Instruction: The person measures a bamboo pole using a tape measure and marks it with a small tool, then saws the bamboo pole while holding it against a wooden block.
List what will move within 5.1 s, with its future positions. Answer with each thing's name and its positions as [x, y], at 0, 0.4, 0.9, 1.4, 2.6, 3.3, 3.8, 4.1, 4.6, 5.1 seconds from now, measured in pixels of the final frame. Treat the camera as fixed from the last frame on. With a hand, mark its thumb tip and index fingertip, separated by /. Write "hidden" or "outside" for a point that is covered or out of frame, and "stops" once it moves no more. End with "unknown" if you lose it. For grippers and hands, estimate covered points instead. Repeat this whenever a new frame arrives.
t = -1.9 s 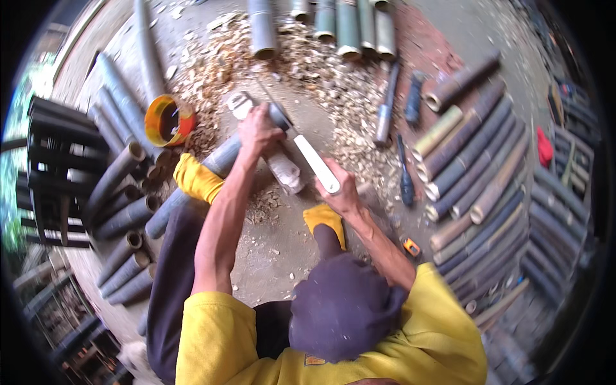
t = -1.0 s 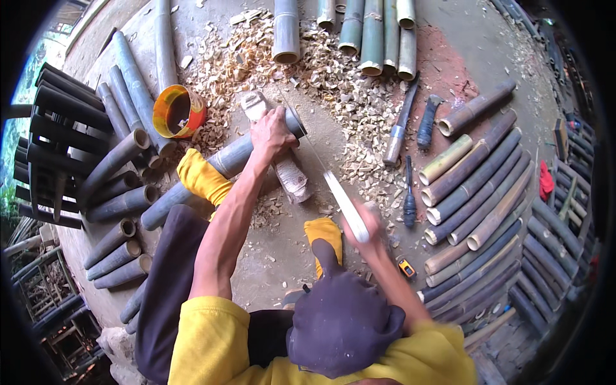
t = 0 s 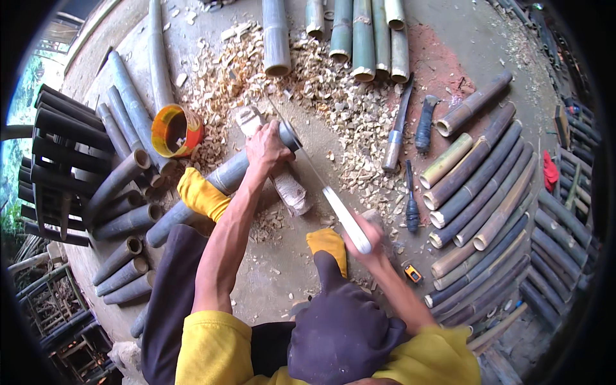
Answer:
hand saw with flag-patterned handle: [322, 185] [350, 239] [352, 235] [404, 191] hidden hidden hidden [473, 209] stops
blue-grey bamboo pole: [223, 179] [219, 182] [221, 180] [233, 177] [230, 190] [223, 191] [217, 196] [180, 184] [282, 36] [277, 9]
left hand: [288, 155]/[276, 131] [282, 155]/[271, 132] [286, 155]/[272, 131] [267, 162]/[260, 129] [231, 222]/[234, 218] [203, 212]/[215, 203] [197, 211]/[209, 201] [198, 200]/[200, 187] [235, 213]/[232, 202] [234, 229]/[231, 222]
right hand: [348, 232]/[350, 210] [373, 288]/[377, 267] [374, 285]/[379, 264] [395, 222]/[405, 204] [305, 116]/[297, 110] [292, 114]/[292, 112] [233, 112]/[226, 83] [303, 224]/[286, 179] [299, 93]/[320, 82] [297, 70]/[287, 48]

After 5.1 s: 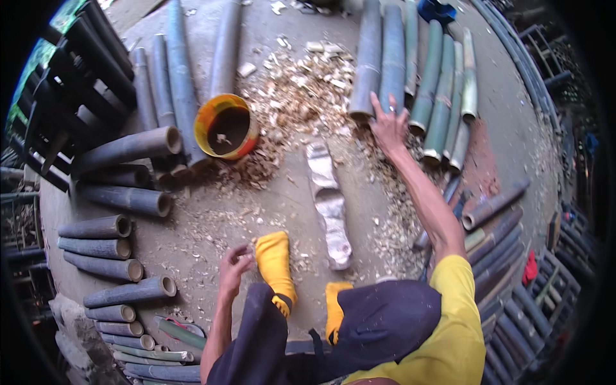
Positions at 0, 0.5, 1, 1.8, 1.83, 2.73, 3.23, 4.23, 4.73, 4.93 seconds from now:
blue-grey bamboo pole: [393, 60] [398, 106] stops
dark blue-grey bamboo pole: [123, 199] [123, 199] [124, 198] [206, 216] [210, 217] [273, 190] [266, 210] [256, 202] [265, 206] [265, 206]
orange and black tape measure: hidden hidden hidden hidden hidden hidden hidden [394, 335] [349, 271] [308, 260]
left hand: [249, 257]/[245, 247] [213, 265]/[207, 258] [211, 261]/[191, 254] [203, 268]/[185, 260] [203, 267]/[186, 258] [280, 222]/[282, 188] [251, 237]/[252, 200] [249, 231]/[247, 198] [330, 271]/[331, 265] [296, 255]/[297, 252]
right hand: [368, 121]/[371, 96] [294, 130]/[278, 113] [166, 215]/[153, 191] [314, 240]/[286, 200] [328, 239]/[299, 200] [380, 278]/[379, 251] [316, 264]/[341, 235] [389, 339]/[398, 327] [354, 277]/[355, 263] [310, 271]/[305, 253]

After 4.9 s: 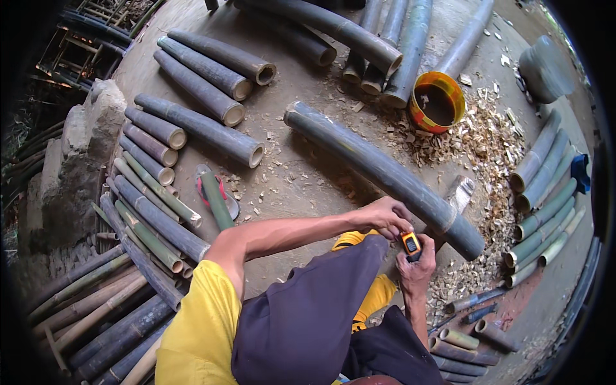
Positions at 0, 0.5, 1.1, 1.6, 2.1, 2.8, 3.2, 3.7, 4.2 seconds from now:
orange and black tape measure: [411, 244] [435, 241] [483, 260] [478, 251] [481, 254] [481, 252] [481, 253] [481, 253] [476, 240]
short knife with dark wrapped handle: [480, 314] [480, 314] [480, 314] [480, 314] [479, 311] [453, 273] [455, 274] [456, 275] [475, 315]
left hand: [408, 233]/[405, 231] [275, 102]/[275, 105] [372, 137]/[376, 128] [460, 238]/[475, 243] [460, 243]/[477, 248] [460, 243]/[476, 247] [461, 244]/[476, 248] [460, 243]/[475, 247] [458, 234]/[473, 239]
right hand: [405, 253]/[418, 238] [432, 250]/[443, 234] [482, 266]/[493, 258] [479, 262]/[492, 252] [475, 307]/[485, 310] [439, 283]/[450, 276] [441, 281]/[452, 275] [443, 281]/[453, 275] [462, 314]/[478, 316]

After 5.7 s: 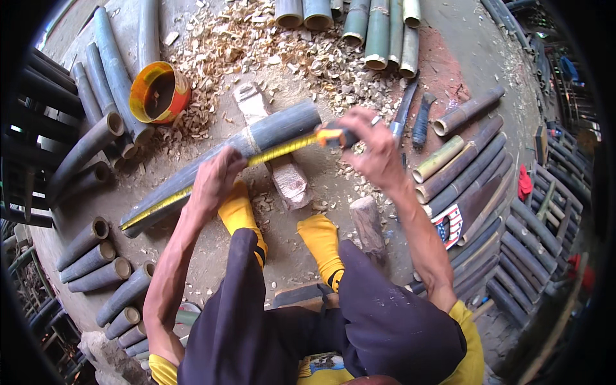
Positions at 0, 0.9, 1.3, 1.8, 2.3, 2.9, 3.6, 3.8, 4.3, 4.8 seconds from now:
hand saw with flag-patterned handle: [464, 212] [464, 212] [464, 212] [472, 217] [481, 198] [357, 210] [363, 228] [347, 184] [338, 206] [356, 227]
dark blue-grey bamboo pole: [219, 161] [196, 169] [209, 167] [211, 164] [215, 162] [215, 163] [215, 161] [217, 162] [203, 169] [211, 165]
orange and black tape measure: [337, 138] [397, 261] [406, 253] stops
left hand: [244, 167]/[240, 163] [292, 136]/[284, 94] [289, 141]/[280, 112] [295, 135]/[284, 106] [299, 111]/[285, 103] [297, 112]/[282, 108] [299, 112]/[285, 106] [301, 115]/[285, 108] [292, 139]/[281, 113] [287, 141]/[276, 119]
right hand: [344, 150]/[339, 129] [397, 265]/[406, 254] [422, 235]/[437, 217] [434, 223]/[455, 204] [451, 252]/[465, 238] [367, 255]/[376, 230] [369, 268]/[380, 247] [354, 238]/[360, 218] [354, 249]/[359, 232] [358, 268]/[365, 254]

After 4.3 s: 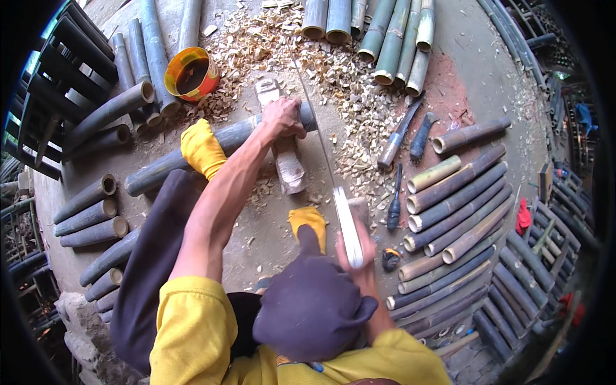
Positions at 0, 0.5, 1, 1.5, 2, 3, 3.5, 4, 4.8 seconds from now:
hand saw with flag-patterned handle: [335, 185] [348, 206] [351, 216] [357, 233] [353, 233] [355, 214] [356, 191] [351, 188] [354, 202]
dark blue-grey bamboo pole: [224, 142] [232, 140] [231, 137] stops
right hand: [346, 237]/[353, 222] [347, 258]/[355, 244] [356, 264]/[363, 247] [355, 280]/[364, 266] [354, 282]/[361, 265] [352, 265]/[360, 251] [352, 245]/[360, 228] [351, 252]/[360, 233] [352, 225]/[358, 212]

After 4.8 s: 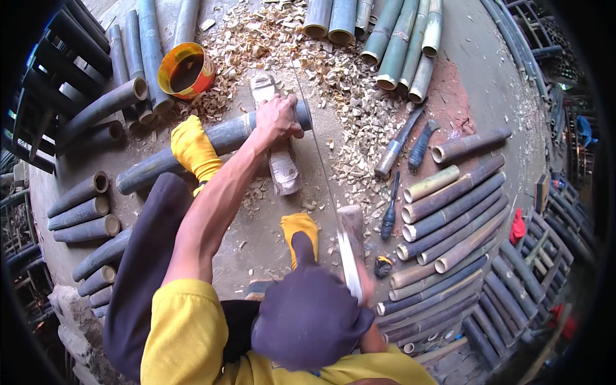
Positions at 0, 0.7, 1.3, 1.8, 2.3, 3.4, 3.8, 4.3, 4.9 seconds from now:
hand saw with flag-patterned handle: [338, 221] [330, 188] [320, 128] [311, 124] [317, 119] [312, 138] [320, 125] [316, 123] [303, 134]
right hand: [337, 234]/[343, 222] [335, 245]/[341, 230] [319, 178]/[324, 161] [319, 182]/[326, 160] [321, 176]/[327, 158] [322, 197]/[329, 179] [323, 186]/[331, 164] [321, 181]/[327, 162] [312, 203]/[324, 179]

